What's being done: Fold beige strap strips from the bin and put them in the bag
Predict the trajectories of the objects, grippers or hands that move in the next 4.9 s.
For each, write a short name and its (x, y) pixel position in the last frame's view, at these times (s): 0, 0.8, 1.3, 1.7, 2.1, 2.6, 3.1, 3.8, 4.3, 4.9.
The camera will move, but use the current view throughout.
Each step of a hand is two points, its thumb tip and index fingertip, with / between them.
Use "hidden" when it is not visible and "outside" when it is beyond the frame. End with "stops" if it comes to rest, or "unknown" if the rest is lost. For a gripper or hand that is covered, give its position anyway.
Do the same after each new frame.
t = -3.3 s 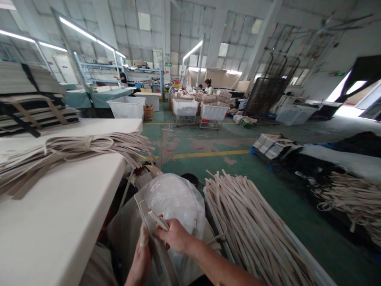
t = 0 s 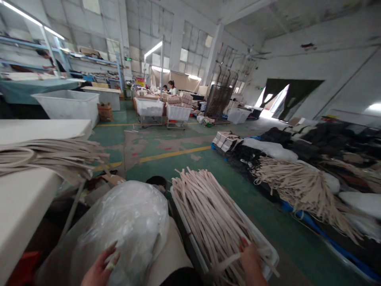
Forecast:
beige strap: hidden (142, 266) (152, 249) (143, 229) (140, 236) (131, 224) (110, 226) (121, 227) (132, 234) (108, 269)
clear plastic sleeve: hidden hidden hidden hidden (131, 258) (130, 252) (122, 250) (128, 268) (72, 261) (73, 258)

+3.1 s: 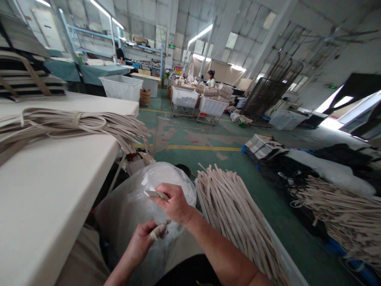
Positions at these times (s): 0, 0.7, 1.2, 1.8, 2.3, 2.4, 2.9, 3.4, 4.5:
beige strap: (160, 195) (158, 199) (168, 209) (150, 228) (146, 221) (148, 219) (146, 211) (145, 219) (148, 216)
clear plastic sleeve: (165, 218) (163, 234) (129, 211) (129, 209) (116, 208) (115, 206) (125, 188) (125, 202) (132, 203)
left hand: (167, 227)/(165, 236) (173, 244)/(168, 258) (129, 208)/(130, 209) (136, 211)/(139, 212) (129, 208)/(131, 207) (136, 209)/(138, 208) (142, 208)/(145, 206) (137, 205)/(140, 204) (142, 209)/(144, 206)
right hand: (150, 197)/(155, 201) (151, 206)/(154, 208) (158, 215)/(159, 227) (140, 240)/(145, 255) (151, 226)/(154, 238) (151, 221)/(153, 234) (147, 217)/(148, 230) (148, 223)/(149, 234) (149, 220)/(150, 233)

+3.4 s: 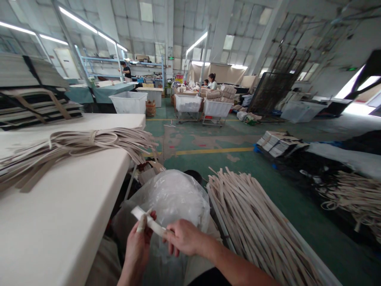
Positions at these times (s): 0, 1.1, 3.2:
left hand: (150, 215)/(153, 214) (155, 219)/(157, 216) (164, 225)/(169, 217)

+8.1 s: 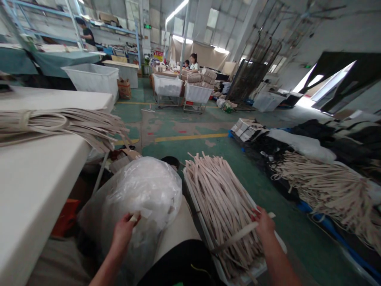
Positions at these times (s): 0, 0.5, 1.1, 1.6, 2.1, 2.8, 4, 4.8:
beige strap: hidden (162, 208) (142, 192) (139, 181) (141, 213) (133, 221) (119, 217) (118, 218)
clear plastic sleeve: (145, 214) (139, 219) (135, 212) (136, 208) (119, 208) (122, 208) (82, 196) (90, 205)
left hand: (139, 213)/(138, 217) (132, 222)/(131, 222) (138, 219)/(140, 223) (146, 224)/(148, 231) (119, 213)/(122, 210) (125, 212)/(134, 213) (104, 211)/(112, 204) (102, 211)/(110, 204)
right hand: (259, 203)/(254, 205) (149, 225)/(145, 219) (126, 201)/(126, 207) (126, 187)/(124, 194) (132, 226)/(131, 238) (124, 236)/(120, 238) (126, 226)/(130, 231) (126, 223)/(130, 230)

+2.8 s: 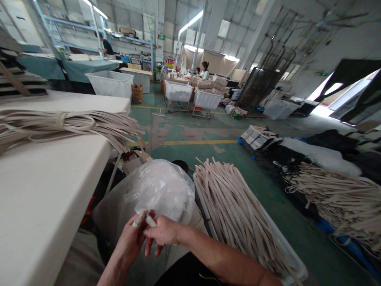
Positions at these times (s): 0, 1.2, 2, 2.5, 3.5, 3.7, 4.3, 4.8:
beige strap: (151, 222) (140, 216) (139, 218) (146, 217) (146, 213) (147, 213) (137, 216) (157, 217)
clear plastic sleeve: (142, 208) (109, 192) (115, 202) (129, 207) (126, 207) (127, 206) hidden hidden
left hand: (146, 212)/(151, 214) (128, 209)/(133, 203) (126, 208)/(131, 203) (135, 210)/(140, 205) (139, 210)/(146, 204) (141, 210)/(148, 204) (144, 218)/(150, 210) (150, 216)/(158, 212)
right hand: (142, 236)/(139, 237) (146, 226)/(149, 232) (146, 223)/(149, 231) (155, 220)/(157, 230) (152, 214)/(152, 220) (153, 215)/(154, 222) (153, 220)/(156, 228) (168, 221)/(170, 230)

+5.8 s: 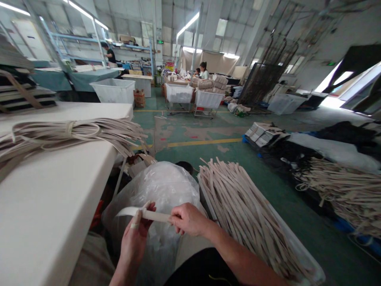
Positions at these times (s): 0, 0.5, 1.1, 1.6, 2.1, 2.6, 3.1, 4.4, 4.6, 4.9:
beige strap: (154, 216) (154, 216) (159, 223) (167, 223) (181, 224) (156, 225) (152, 228) (159, 232) (158, 223) (163, 224)
left hand: (141, 211)/(149, 206) (145, 212)/(154, 207) (156, 219)/(158, 221) (162, 227)/(175, 241) (121, 216)/(127, 206) (143, 214)/(148, 206) (135, 207)/(138, 203) (155, 215)/(160, 213) (163, 222)/(167, 227) (168, 227)/(173, 235)
right hand: (170, 220)/(171, 228) (169, 218)/(169, 226) (163, 210)/(158, 204) (156, 220)/(150, 223) (205, 183)/(202, 188) (152, 229)/(149, 233) (150, 233)/(149, 238) (157, 220)/(161, 229) (160, 211)/(160, 205) (163, 207)/(169, 214)

